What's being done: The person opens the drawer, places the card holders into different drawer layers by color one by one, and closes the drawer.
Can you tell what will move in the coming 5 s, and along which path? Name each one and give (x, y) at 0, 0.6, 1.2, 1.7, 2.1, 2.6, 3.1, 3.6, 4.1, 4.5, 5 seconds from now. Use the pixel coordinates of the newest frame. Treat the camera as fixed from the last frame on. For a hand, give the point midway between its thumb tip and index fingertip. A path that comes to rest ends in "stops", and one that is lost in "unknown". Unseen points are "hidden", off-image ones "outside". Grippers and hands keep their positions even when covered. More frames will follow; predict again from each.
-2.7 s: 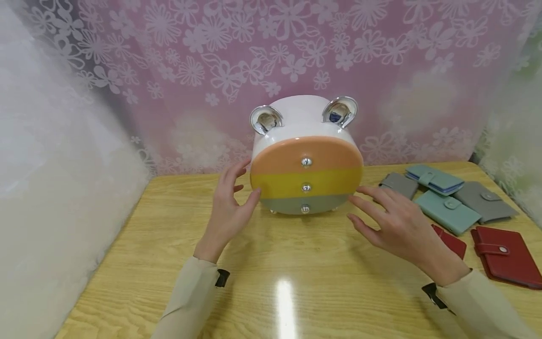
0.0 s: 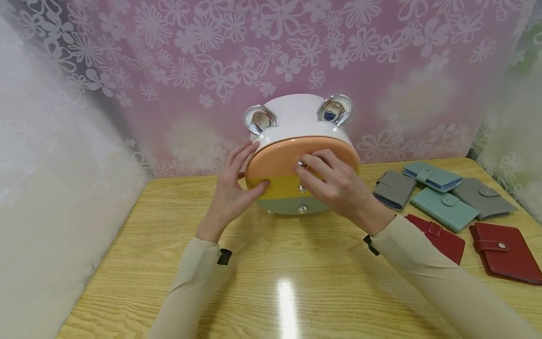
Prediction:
orange drawer with silver knob: (301, 155) (301, 158) (303, 160) (305, 161) (304, 165) (305, 169) (306, 172) (305, 175) stops
left hand: (269, 165) (253, 169) (252, 120) (265, 115) stops
right hand: (302, 173) (302, 177) (302, 179) (304, 180) (305, 185) (307, 189) (307, 194) (306, 200) (307, 204) (308, 203) (309, 208)

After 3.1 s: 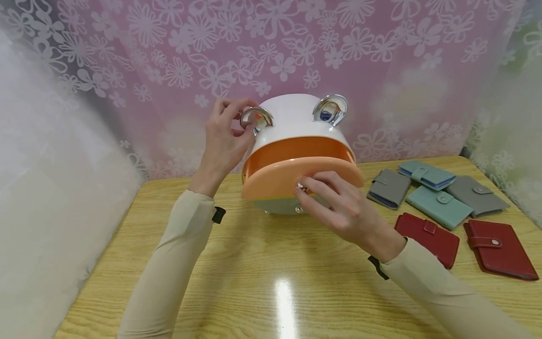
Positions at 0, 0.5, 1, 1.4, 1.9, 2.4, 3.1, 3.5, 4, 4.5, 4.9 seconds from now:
right hand: (302, 195) (301, 200) (303, 204) (304, 204) (305, 208) (324, 204) (363, 195) (389, 187) (405, 192) (406, 207) (405, 221)

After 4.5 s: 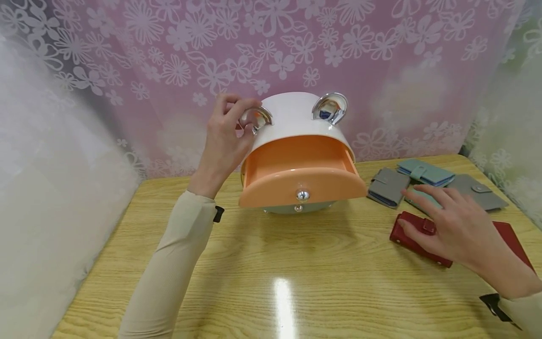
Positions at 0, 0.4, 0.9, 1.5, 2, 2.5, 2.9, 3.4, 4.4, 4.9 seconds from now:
red card holder with buckle strap: (418, 233) (418, 233) (416, 235) (417, 236) (421, 223) (421, 199) (416, 183) (408, 162) (374, 147) (357, 148)
right hand: (406, 207) (405, 221) (408, 233) (412, 238) (419, 226) (437, 204) (436, 188) (433, 168) (398, 154) (379, 153)

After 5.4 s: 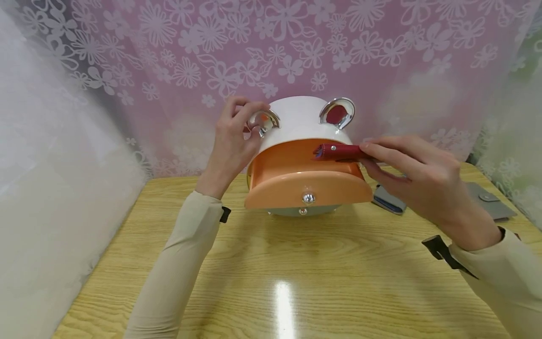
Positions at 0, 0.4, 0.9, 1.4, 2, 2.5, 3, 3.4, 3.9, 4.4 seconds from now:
red card holder with buckle strap: (346, 153) (336, 151) (326, 151) (324, 153) (323, 156) (328, 162) (326, 164) (321, 165) stops
right hand: (368, 158) (357, 156) (344, 155) (340, 153) (340, 154) (352, 161) (360, 166) (361, 167) (374, 164) (394, 175)

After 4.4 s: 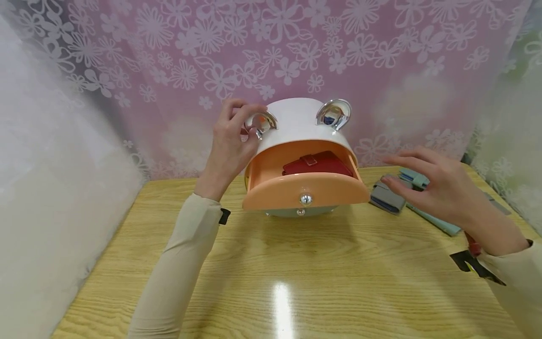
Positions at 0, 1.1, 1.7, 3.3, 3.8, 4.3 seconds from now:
red card holder with snap button: (474, 248) (474, 248) (474, 248) hidden hidden (484, 241)
right hand: (389, 175) (399, 208) (417, 218) unknown

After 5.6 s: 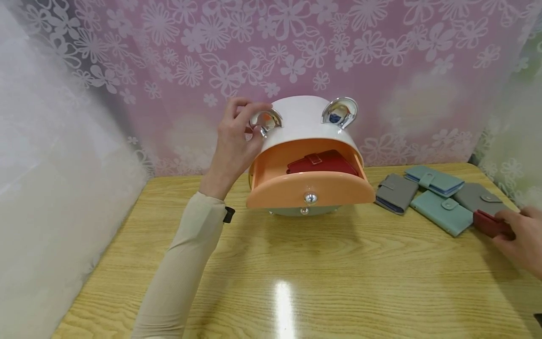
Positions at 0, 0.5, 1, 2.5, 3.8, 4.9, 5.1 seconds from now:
red card holder with snap button: hidden hidden (491, 224) (467, 196) (435, 174) (419, 164) (418, 163)

